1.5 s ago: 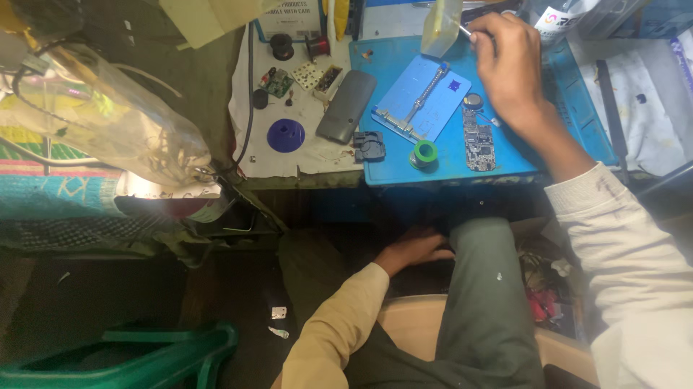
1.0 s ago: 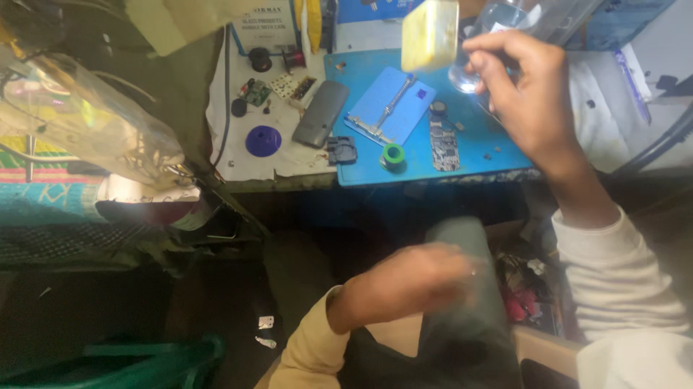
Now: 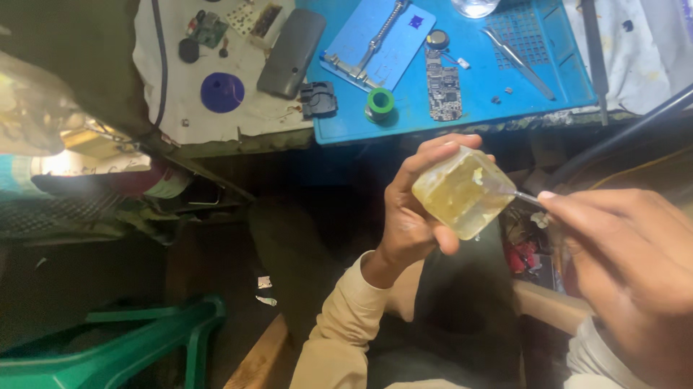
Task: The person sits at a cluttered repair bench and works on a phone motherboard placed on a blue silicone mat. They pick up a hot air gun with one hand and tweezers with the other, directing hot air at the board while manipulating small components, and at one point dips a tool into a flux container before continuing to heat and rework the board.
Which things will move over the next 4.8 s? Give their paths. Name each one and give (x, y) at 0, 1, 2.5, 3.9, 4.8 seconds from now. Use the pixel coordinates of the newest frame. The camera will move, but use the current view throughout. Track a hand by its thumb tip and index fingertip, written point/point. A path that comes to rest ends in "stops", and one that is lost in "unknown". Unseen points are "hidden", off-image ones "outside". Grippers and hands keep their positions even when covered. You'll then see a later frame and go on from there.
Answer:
small clear container of yellow flux: (463, 192) (473, 204) hidden hidden hidden
thin metal scalpel tool: (528, 199) (520, 194) (488, 142) (486, 116) (498, 112)
left hand: (447, 253)/(454, 150) (468, 265)/(464, 163) unknown
right hand: (569, 230)/(551, 193) (548, 227)/(536, 191) (497, 161)/(494, 140) (510, 138)/(498, 115) (520, 131)/(509, 109)

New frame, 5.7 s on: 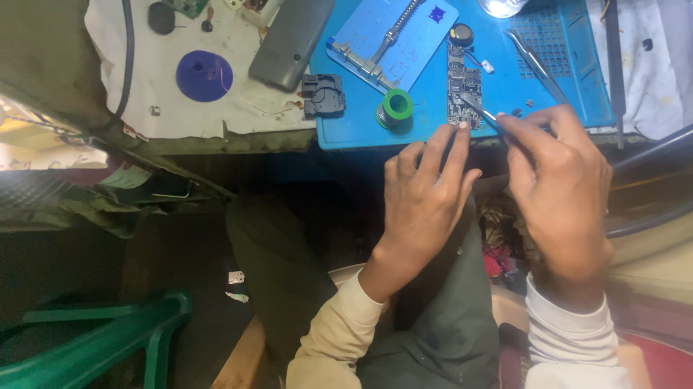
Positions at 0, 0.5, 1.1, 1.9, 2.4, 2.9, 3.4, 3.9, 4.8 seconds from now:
thin metal scalpel tool: (494, 120) (501, 116) (518, 108) (501, 74) (532, 78) (538, 92) (545, 92) (511, 99) (493, 93)
phone motherboard: (465, 92) (465, 92) (465, 92) (465, 92) (465, 92) (466, 92) (462, 99) (462, 107) (455, 105)
left hand: (474, 172)/(464, 127) (474, 172)/(466, 126) (474, 172)/(466, 126) (478, 171)/(469, 127) (480, 169)/(472, 126) (490, 131)/(459, 98) (466, 129)/(434, 104) (452, 141)/(420, 119) (458, 139)/(434, 112)
right hand: (516, 144)/(504, 117) (531, 143)/(513, 114) (555, 128)/(530, 116) (549, 76)/(520, 63) (578, 71)/(548, 58) (583, 113)/(560, 93) (584, 111)/(564, 95) (563, 110)/(530, 93) (550, 101)/(512, 82)

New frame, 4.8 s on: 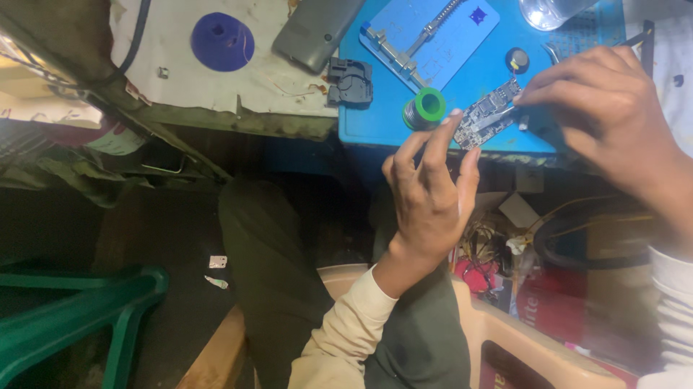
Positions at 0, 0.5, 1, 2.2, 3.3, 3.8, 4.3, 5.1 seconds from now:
thin metal scalpel tool: (511, 109) (511, 108) (553, 112) (523, 87) (491, 76) (491, 77) (489, 81) (533, 71)
left hand: (471, 151)/(454, 120) (473, 152)/(456, 119) (462, 149)/(453, 120) (448, 145)/(448, 104) (466, 162)/(459, 122) stops
right hand: (568, 125)/(533, 101) (572, 121)/(538, 101) (592, 129)/(570, 106) (551, 99)/(520, 93) (548, 89)/(483, 89) (542, 85)/(489, 84) (539, 88)/(487, 87) (572, 79)/(526, 77)

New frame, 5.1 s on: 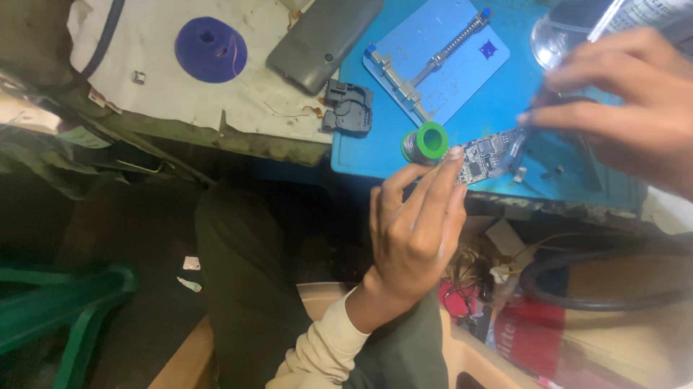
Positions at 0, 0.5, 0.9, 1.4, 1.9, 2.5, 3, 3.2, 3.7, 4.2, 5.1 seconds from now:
thin metal scalpel tool: (535, 108) (513, 115) (505, 121) (519, 106) (526, 119) (553, 216) (550, 242) (527, 220) (550, 226) (554, 223) hidden
phone motherboard: (487, 156) (484, 158) (481, 159) (483, 159) (486, 153) (472, 154) stops
left hand: (457, 189)/(456, 153) (458, 188)/(457, 152) (459, 189)/(459, 155) (458, 189)/(457, 154) (449, 181)/(448, 152) (414, 170)/(412, 161) (409, 168)/(400, 160) (408, 168)/(400, 160) (403, 169)/(394, 161) (404, 165)/(393, 156) (430, 152)/(422, 126)
right hand: (573, 121)/(528, 114) (544, 136)/(510, 124) (540, 134)/(506, 123) (540, 111)/(517, 108) (571, 123)/(542, 107) (544, 245)/(552, 224) (552, 256)/(555, 236) (530, 228)/(531, 211) (538, 243)/(547, 235) (545, 244)/(552, 232) unknown

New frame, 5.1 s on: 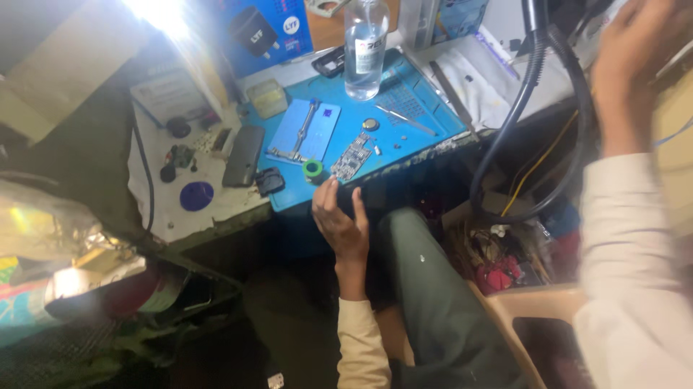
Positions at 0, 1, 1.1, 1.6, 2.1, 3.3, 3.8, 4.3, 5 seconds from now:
black hot air gun with hose: (535, 15) (535, 15) (535, 15) (507, 21) (443, 191) (367, 264) (352, 230) (335, 250) (322, 234)
left hand: (356, 175)/(331, 164) (360, 180)/(324, 170) (356, 183)/(317, 174) (494, 238)/(455, 197) (494, 220)/(501, 216) (376, 346)/(365, 290) (459, 328)/(408, 294) outside/(301, 360) (263, 378)/(292, 317)

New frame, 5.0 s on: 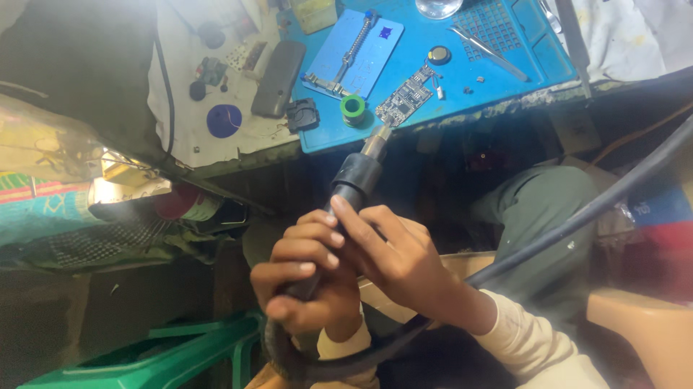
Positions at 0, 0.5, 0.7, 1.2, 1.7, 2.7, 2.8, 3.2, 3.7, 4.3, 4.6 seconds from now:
black hot air gun with hose: (352, 186) (336, 274) (356, 233) (345, 164) (344, 159) (344, 166) stops
curved metal tweezers: (491, 54) (491, 54) (491, 54) (491, 54) (472, 37) (438, 103) stops
left hand: (267, 321)/(306, 267) (395, 360)/(381, 379) (440, 335)/(418, 352) (264, 225)/(283, 229) (269, 213)/(282, 218) (265, 233)/(284, 237) (269, 234)/(288, 238) (272, 231)/(287, 236) (273, 223)/(285, 232) stops
right hand: (344, 249)/(335, 200) (399, 326)/(383, 292) (416, 319)/(404, 289) (505, 29)/(514, 9) (486, 54)/(497, 45) (466, 128)/(467, 114) (468, 127)/(470, 115) (461, 129)/(463, 116) (462, 127)/(462, 119) (469, 125)/(467, 115) (465, 126)/(462, 117)

